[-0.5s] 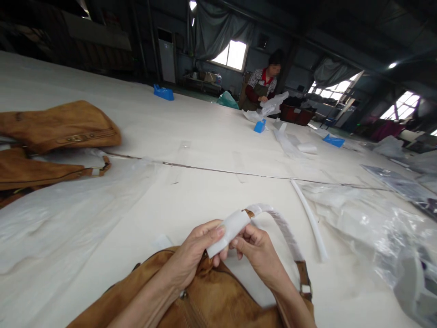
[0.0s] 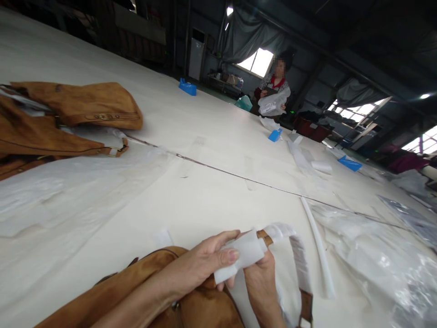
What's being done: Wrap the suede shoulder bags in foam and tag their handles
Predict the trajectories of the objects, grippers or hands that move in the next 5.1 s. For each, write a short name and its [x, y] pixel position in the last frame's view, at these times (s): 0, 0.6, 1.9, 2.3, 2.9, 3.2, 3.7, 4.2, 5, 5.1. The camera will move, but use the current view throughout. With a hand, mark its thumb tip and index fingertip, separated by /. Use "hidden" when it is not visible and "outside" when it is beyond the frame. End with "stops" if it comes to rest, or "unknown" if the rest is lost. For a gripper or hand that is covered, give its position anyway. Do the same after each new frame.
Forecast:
brown suede shoulder bag: [184, 305] [171, 313] [319, 266] stops
white foam handle wrap: [240, 254] [240, 244] hidden hidden hidden hidden hidden hidden hidden hidden
clear plastic bag of foam sheets: [379, 264] [379, 264] [379, 264] [379, 264] [397, 257] [407, 255] [381, 248] [371, 238] stops
left hand: [239, 251]/[243, 238] [241, 241]/[238, 254] unknown
right hand: [236, 248]/[239, 259] [244, 250]/[238, 245] outside [376, 298]/[366, 288] [383, 299]/[369, 294] outside/[413, 278] outside/[413, 276] outside outside outside

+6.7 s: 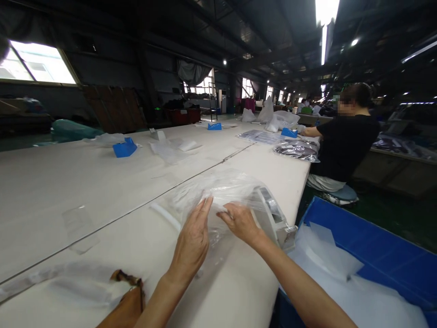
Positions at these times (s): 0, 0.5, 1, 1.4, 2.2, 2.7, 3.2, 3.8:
clear plastic bag of foam sheets: [215, 205] [213, 202] [205, 202] [206, 206] stops
bunch of white foam sheets: hidden hidden [227, 212] [256, 241] [239, 223] [239, 221] [239, 218] [187, 209]
left hand: [204, 218]/[210, 196] [209, 220]/[215, 196] [207, 222]/[216, 198] [232, 232]/[234, 213] [219, 218]/[220, 217] [209, 217]/[214, 209] [203, 216]/[213, 207] [181, 206]/[174, 188]
right hand: [217, 214]/[219, 217] [240, 200]/[234, 196] [244, 208]/[241, 210] [273, 230]/[274, 231] [257, 230]/[251, 219] [255, 229]/[256, 217] [249, 224]/[257, 206] [282, 216]/[281, 209]

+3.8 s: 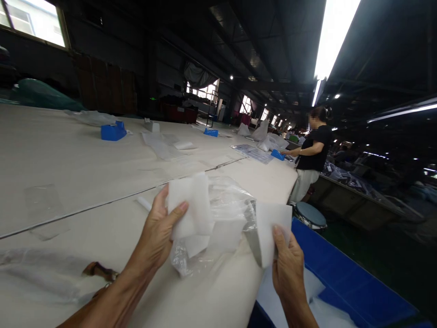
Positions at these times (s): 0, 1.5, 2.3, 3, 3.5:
bunch of white foam sheets: [191, 208] [243, 248] [235, 272] [223, 256] [217, 248]
left hand: [193, 203]/[181, 186] [240, 253]/[242, 248] [236, 247]/[232, 257] [205, 222]/[204, 222] [210, 225]/[210, 226]
right hand: [275, 228]/[273, 223] [259, 261]/[263, 255] [267, 286]/[258, 264] [233, 250]/[231, 249] [220, 233]/[223, 225]

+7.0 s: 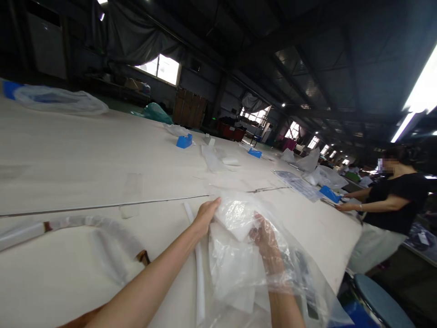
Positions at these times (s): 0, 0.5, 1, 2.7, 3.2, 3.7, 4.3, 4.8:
clear plastic bag of foam sheets: [239, 241] [245, 242] [250, 241] [240, 294] stops
white foam sheet: [239, 223] hidden hidden hidden hidden hidden outside outside
left hand: [220, 196]/[217, 203] [221, 191]/[219, 192] [222, 271]/[243, 256] outside unknown

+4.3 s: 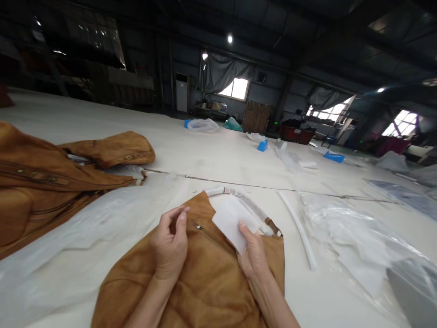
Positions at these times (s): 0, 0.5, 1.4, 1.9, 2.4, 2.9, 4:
brown suede shoulder bag: [201, 287] [210, 278] [218, 275] [218, 275] [218, 275] [218, 275] [224, 265]
white foam sheet: [236, 220] [269, 222] [300, 229] [303, 229] [300, 230] [299, 231] [323, 228]
left hand: [183, 215]/[183, 209] [194, 217]/[196, 214] [195, 214]/[195, 214] [195, 216]/[195, 215] [194, 218]/[196, 216] [194, 217]/[193, 213] [195, 202]/[191, 211]
right hand: [241, 222]/[240, 216] [278, 225]/[274, 217] [301, 229]/[300, 230] [307, 231]/[307, 227] [304, 232]/[305, 228] [304, 232]/[304, 228] [325, 233]/[321, 228]

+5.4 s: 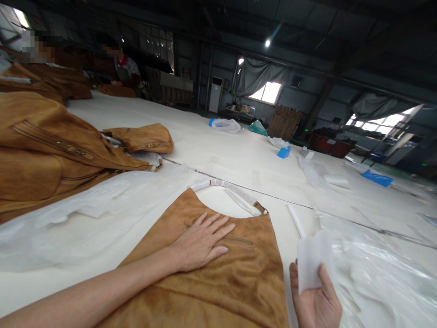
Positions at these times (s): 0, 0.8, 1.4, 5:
brown suede shoulder bag: [208, 273] [217, 267] stops
white foam sheet: [314, 261] [312, 258] [300, 248] [295, 234]
left hand: [226, 251]/[234, 227] [227, 251]/[234, 227] [253, 222]/[247, 224] [253, 209]/[253, 209]
right hand: [319, 265]/[321, 255] [316, 262]/[317, 254] [312, 254]/[310, 247] unknown

